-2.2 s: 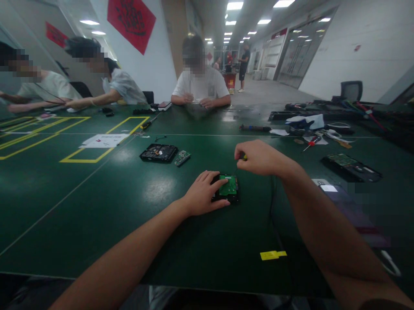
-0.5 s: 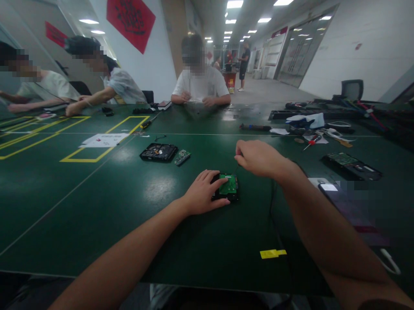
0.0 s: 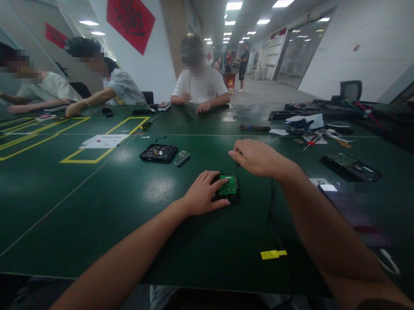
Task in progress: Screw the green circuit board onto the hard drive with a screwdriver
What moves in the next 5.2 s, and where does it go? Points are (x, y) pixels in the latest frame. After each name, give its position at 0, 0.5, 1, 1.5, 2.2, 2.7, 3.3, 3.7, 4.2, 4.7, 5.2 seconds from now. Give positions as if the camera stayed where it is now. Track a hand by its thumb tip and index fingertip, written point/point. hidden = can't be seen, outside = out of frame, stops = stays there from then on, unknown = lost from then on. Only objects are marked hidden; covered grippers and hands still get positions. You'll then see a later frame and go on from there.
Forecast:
right hand: (232, 155)/(235, 155) (230, 153)/(230, 153) (232, 156)/(227, 150) (238, 148)/(232, 144) (232, 147)/(231, 149) (236, 149)/(234, 147) (233, 147)/(237, 145) (234, 149)/(228, 150) (233, 146)/(235, 143) (233, 146)/(232, 143) (237, 147)/(231, 145)

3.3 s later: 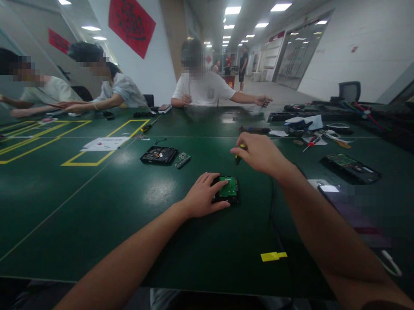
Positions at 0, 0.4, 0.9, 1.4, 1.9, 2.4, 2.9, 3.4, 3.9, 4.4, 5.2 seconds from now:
right hand: (233, 149)/(237, 147) (233, 151)/(228, 152) (233, 148)/(234, 145) (233, 147)/(232, 145) (237, 149)/(231, 147) (234, 159)/(234, 152) (234, 158)/(237, 154) (237, 161)/(235, 154) (235, 160)/(231, 154) (237, 161)/(234, 158) (235, 159)/(235, 154)

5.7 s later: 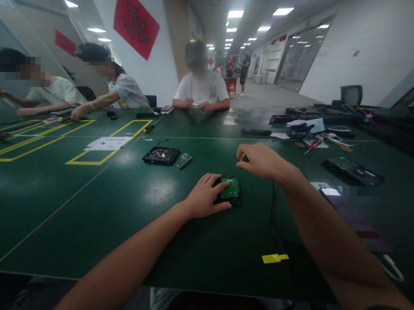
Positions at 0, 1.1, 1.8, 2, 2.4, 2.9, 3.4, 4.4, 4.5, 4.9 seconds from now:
black and yellow screwdriver: (243, 159) (238, 158) (242, 156) (241, 156) (238, 156) (234, 158) (241, 156) (239, 156) (238, 157) (243, 157)
right hand: (238, 164)/(239, 159) (236, 137)/(233, 146) (243, 135)/(239, 148) (240, 138)/(239, 148) (237, 138)/(235, 145) (232, 141)/(235, 148) (237, 140)/(237, 153) (237, 138)/(237, 149) (235, 139)/(236, 149) (239, 138)/(241, 152)

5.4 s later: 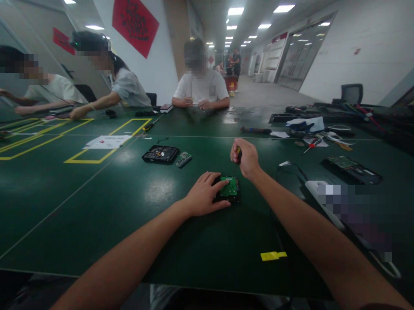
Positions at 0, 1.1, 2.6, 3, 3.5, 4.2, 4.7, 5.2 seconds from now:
right hand: (235, 138)/(236, 150) (238, 135)/(235, 146) (235, 136)/(235, 145) (242, 134)/(238, 144) (240, 132)/(232, 143) (240, 131)/(231, 144) (236, 135)/(230, 145) (238, 135)/(234, 143)

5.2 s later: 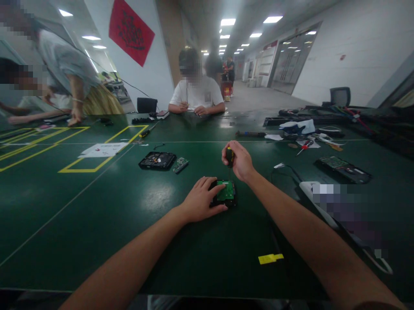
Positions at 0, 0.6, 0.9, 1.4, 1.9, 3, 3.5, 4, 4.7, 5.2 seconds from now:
right hand: (231, 140)/(228, 147) (229, 141)/(229, 150) (232, 140)/(227, 150) (225, 142)/(224, 153) (226, 144)/(231, 150) (233, 140)/(229, 149) (231, 141)/(232, 151) (237, 138)/(230, 145) (240, 137)/(229, 151) (230, 142)/(231, 149)

